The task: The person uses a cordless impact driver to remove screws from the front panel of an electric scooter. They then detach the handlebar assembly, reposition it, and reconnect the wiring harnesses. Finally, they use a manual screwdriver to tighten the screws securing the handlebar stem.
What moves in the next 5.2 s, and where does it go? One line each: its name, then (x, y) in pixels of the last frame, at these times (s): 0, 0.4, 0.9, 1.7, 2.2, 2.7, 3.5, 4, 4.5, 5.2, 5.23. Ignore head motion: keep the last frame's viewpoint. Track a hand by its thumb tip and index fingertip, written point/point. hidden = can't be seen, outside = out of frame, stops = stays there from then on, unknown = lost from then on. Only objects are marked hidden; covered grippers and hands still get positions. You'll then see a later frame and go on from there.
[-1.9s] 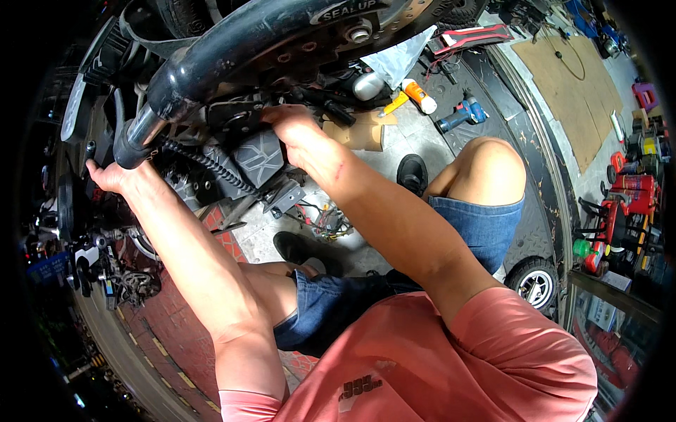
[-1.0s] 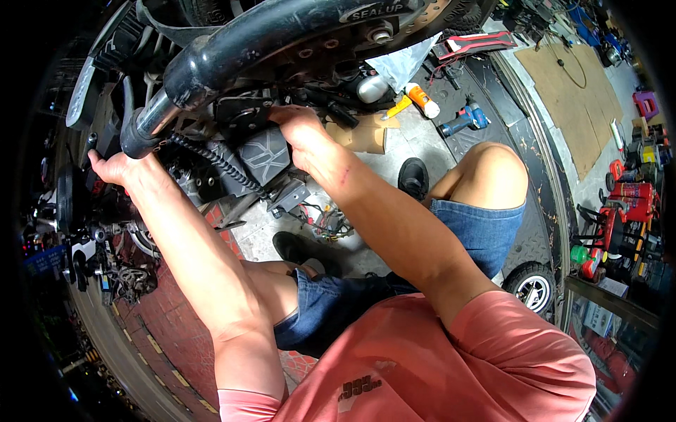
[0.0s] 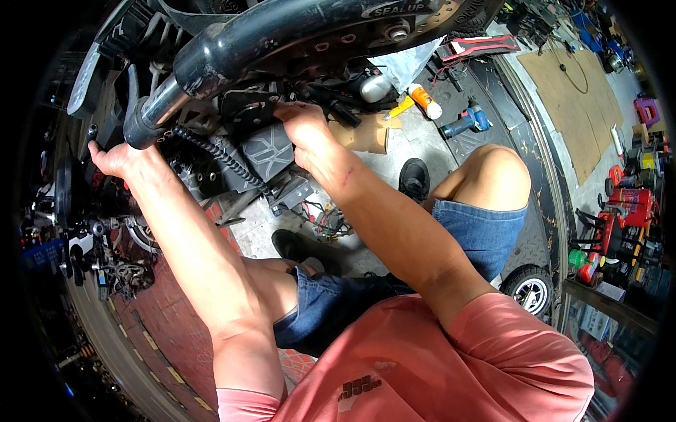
left hand: (92, 141)/(104, 116) (91, 139)/(102, 112) (90, 138)/(104, 105) (93, 134)/(115, 98) (94, 130)/(126, 98) (89, 137)/(127, 104) (101, 142)/(132, 120) (94, 161)/(125, 154) (299, 164)/(275, 126) (289, 155)/(259, 130) (289, 155)/(260, 130)
right hand: (271, 107)/(270, 111) (270, 107)/(270, 109) (282, 102)/(274, 101) (210, 217)/(195, 211) (194, 160)/(196, 149) (191, 162)/(200, 152) (330, 134)/(313, 133) (279, 120)/(275, 121) (265, 132)/(259, 130) (261, 126)/(259, 131) (261, 126)/(259, 131)

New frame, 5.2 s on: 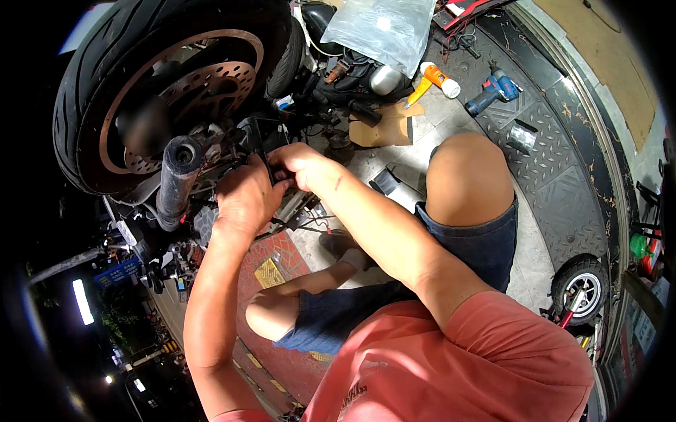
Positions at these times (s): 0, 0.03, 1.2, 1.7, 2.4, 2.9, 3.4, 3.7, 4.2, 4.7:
left hand: (283, 184)/(254, 170) (283, 184)/(254, 170) (288, 168)/(277, 164) (298, 180)/(290, 166) (298, 178)/(294, 160) (303, 171)/(297, 153) (281, 224)/(276, 213) (215, 220)/(211, 221) (210, 206)/(207, 202) (211, 204)/(206, 197)
right hand: (267, 157)/(265, 163) (267, 157)/(265, 163) (274, 141)/(268, 155) (273, 149)/(268, 157) (267, 153)/(267, 164) (255, 158)/(262, 174) (293, 137)/(286, 142) (293, 102)/(297, 98) (317, 96)/(329, 95) (320, 97)/(331, 93)

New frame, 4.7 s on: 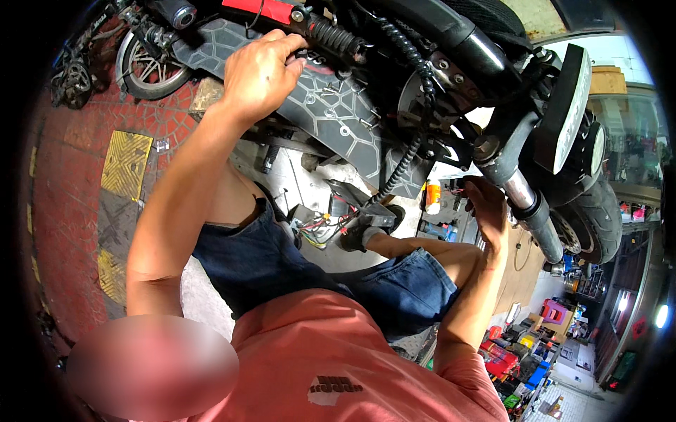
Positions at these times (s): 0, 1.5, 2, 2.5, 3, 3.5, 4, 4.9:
small metal screw: hidden hidden hidden hidden (453, 230) (454, 235) (452, 229) (398, 257)
left hand: (300, 60)/(301, 45) (326, 66)/(328, 53) (301, 84)/(302, 89) (298, 181)/(295, 178) (323, 188)/(316, 182) (361, 182)/(355, 182) (355, 175)/(351, 178) (393, 256)/(395, 255)
right hand: (471, 186)/(465, 184) (466, 182)/(463, 181) (466, 194)/(464, 185) (460, 228)/(461, 218) (453, 237)/(455, 231) (453, 238)/(453, 232) (451, 234)/(453, 227) (400, 262)/(398, 255)

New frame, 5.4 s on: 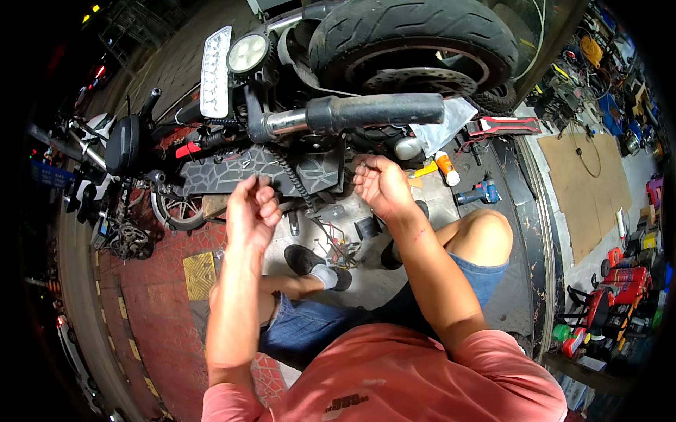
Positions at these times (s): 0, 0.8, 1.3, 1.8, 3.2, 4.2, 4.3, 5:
left hand: (256, 179)/(264, 184) (266, 156)/(267, 170) (262, 156)/(274, 165) (283, 154)/(284, 184) (293, 144)/(294, 175) stops
right hand: (367, 161)/(358, 160) (369, 147)/(364, 147) (337, 154)/(332, 149) (353, 132)/(332, 131) (339, 131)/(317, 141) (350, 135)/(333, 145) (350, 135)/(333, 145) (349, 133)/(327, 141)

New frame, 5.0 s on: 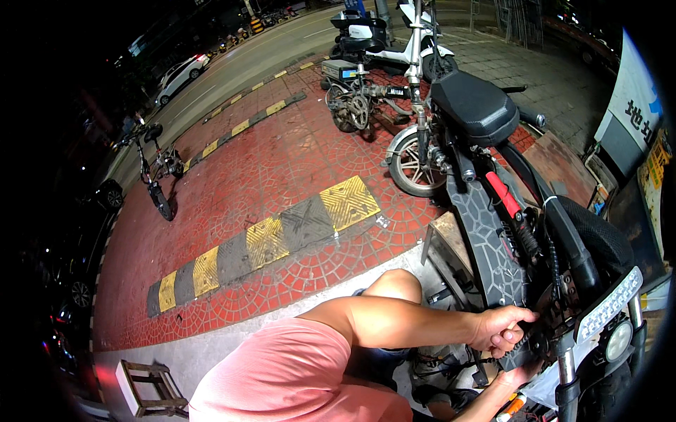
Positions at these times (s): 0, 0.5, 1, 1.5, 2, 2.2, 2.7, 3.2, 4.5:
left hand: (533, 314)/(508, 331) (532, 314)/(508, 331) (532, 315)/(508, 331) (533, 315)/(509, 331) (533, 314)/(509, 331) (534, 314)/(509, 330) (537, 312)/(510, 330) (536, 308)/(510, 328) (502, 310)/(506, 344)
right hand: (543, 342)/(533, 325) (549, 343)/(535, 333) (551, 341)/(547, 323) (547, 345)/(545, 325) (549, 347)/(542, 327) (549, 341)/(542, 324) (542, 330)/(530, 319) (542, 327)/(531, 314) (502, 391)/(514, 388)

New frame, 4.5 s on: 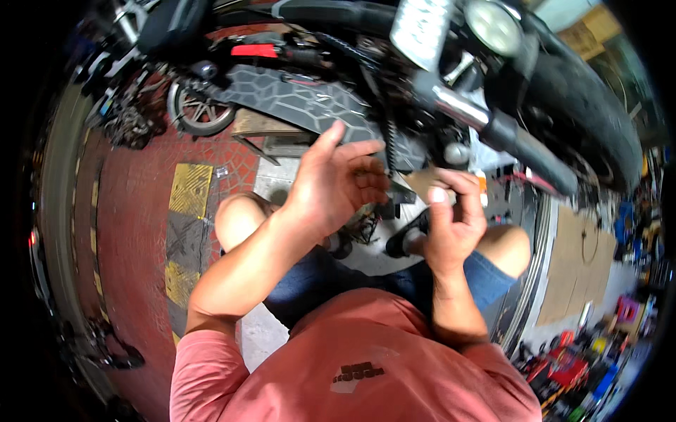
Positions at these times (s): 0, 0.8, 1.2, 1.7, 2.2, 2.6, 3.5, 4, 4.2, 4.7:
left hand: (336, 124)/(383, 147) (352, 129)/(355, 118) (368, 112)/(370, 112) (365, 104)/(372, 110) (361, 105)/(378, 111) (362, 108)/(382, 117) (391, 110)/(404, 109) stops
right hand: (431, 189)/(440, 175) (451, 172)/(448, 157) (441, 146)/(437, 140) (421, 133)/(419, 133) (431, 128)/(420, 122) (437, 123)/(421, 117) (432, 114)/(410, 105) (431, 109)/(404, 97) stops

